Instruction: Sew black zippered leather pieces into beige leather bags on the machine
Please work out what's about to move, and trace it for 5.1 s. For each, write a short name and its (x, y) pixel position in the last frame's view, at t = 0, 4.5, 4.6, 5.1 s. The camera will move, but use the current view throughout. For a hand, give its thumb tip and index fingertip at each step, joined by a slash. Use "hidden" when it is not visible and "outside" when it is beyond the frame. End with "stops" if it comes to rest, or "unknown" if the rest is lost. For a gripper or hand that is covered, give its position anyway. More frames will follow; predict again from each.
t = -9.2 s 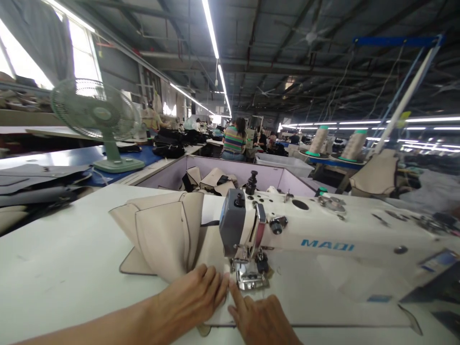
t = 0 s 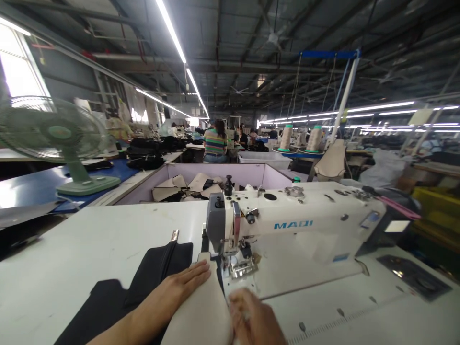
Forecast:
beige leather bag panel with black lining and metal clasp: (169, 307) (172, 309) outside outside
left hand: (195, 292)/(214, 274) (213, 290)/(226, 269) (194, 292)/(211, 276) outside/(192, 331)

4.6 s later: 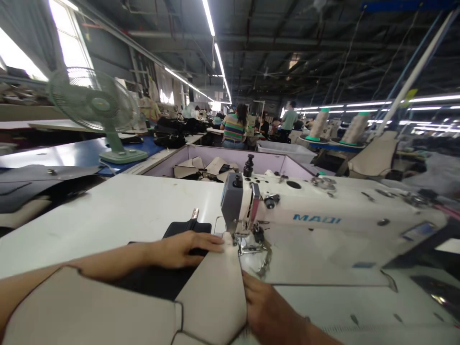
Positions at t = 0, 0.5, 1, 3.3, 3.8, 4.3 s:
beige leather bag panel with black lining and metal clasp: (151, 307) outside (48, 336) hidden (140, 270) (139, 268)
metal swing-away seam guide: (264, 261) (264, 261) (264, 261) (252, 259) (251, 253) (251, 253)
left hand: (204, 265)/(221, 254) outside/(201, 300) (185, 339)/(223, 307) unknown
right hand: (234, 304)/(231, 315) (226, 306)/(227, 319) (236, 297)/(237, 296) (254, 269)/(257, 255) (246, 292)/(233, 269) (251, 287)/(243, 276)

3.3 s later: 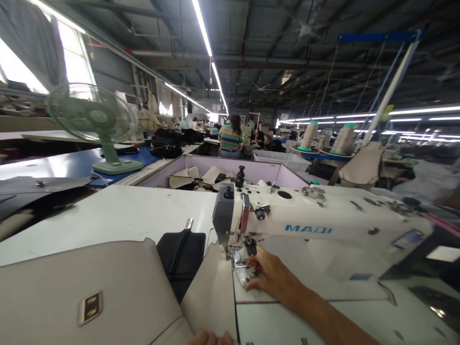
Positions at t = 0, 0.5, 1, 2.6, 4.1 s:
beige leather bag panel with black lining and metal clasp: hidden (126, 287) (124, 284) (129, 251) (142, 237)
right hand: (247, 281)/(250, 267) (239, 307)/(225, 282) (243, 302)/(236, 290) (233, 286)/(227, 283) (234, 284)/(230, 287)

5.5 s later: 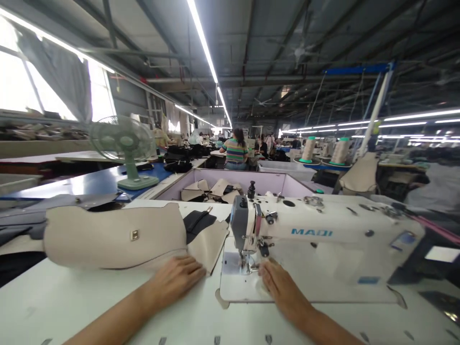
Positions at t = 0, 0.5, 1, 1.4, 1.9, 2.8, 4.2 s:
beige leather bag panel with black lining and metal clasp: (137, 238) (83, 288) (140, 305) (163, 281) (178, 270) (184, 266) (169, 268)
metal swing-away seam guide: (262, 265) (267, 270) (273, 276) stops
right hand: (263, 272)/(260, 282) (178, 280)/(151, 245) (224, 333)/(216, 329) (241, 319)/(237, 329) (247, 304)/(235, 310) (247, 300)/(236, 304) (242, 302)/(232, 308)

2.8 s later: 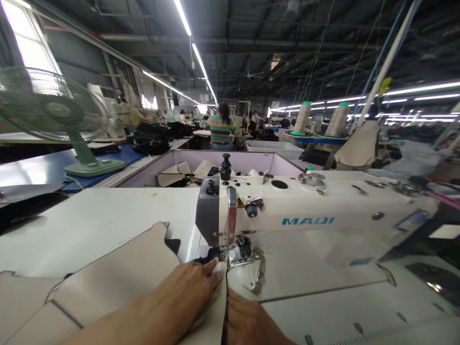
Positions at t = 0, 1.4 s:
beige leather bag panel with black lining and metal clasp: (126, 283) (99, 291)
left hand: (210, 286)/(223, 282) (211, 279)/(211, 282)
right hand: (222, 313)/(208, 318) (216, 316)/(202, 325)

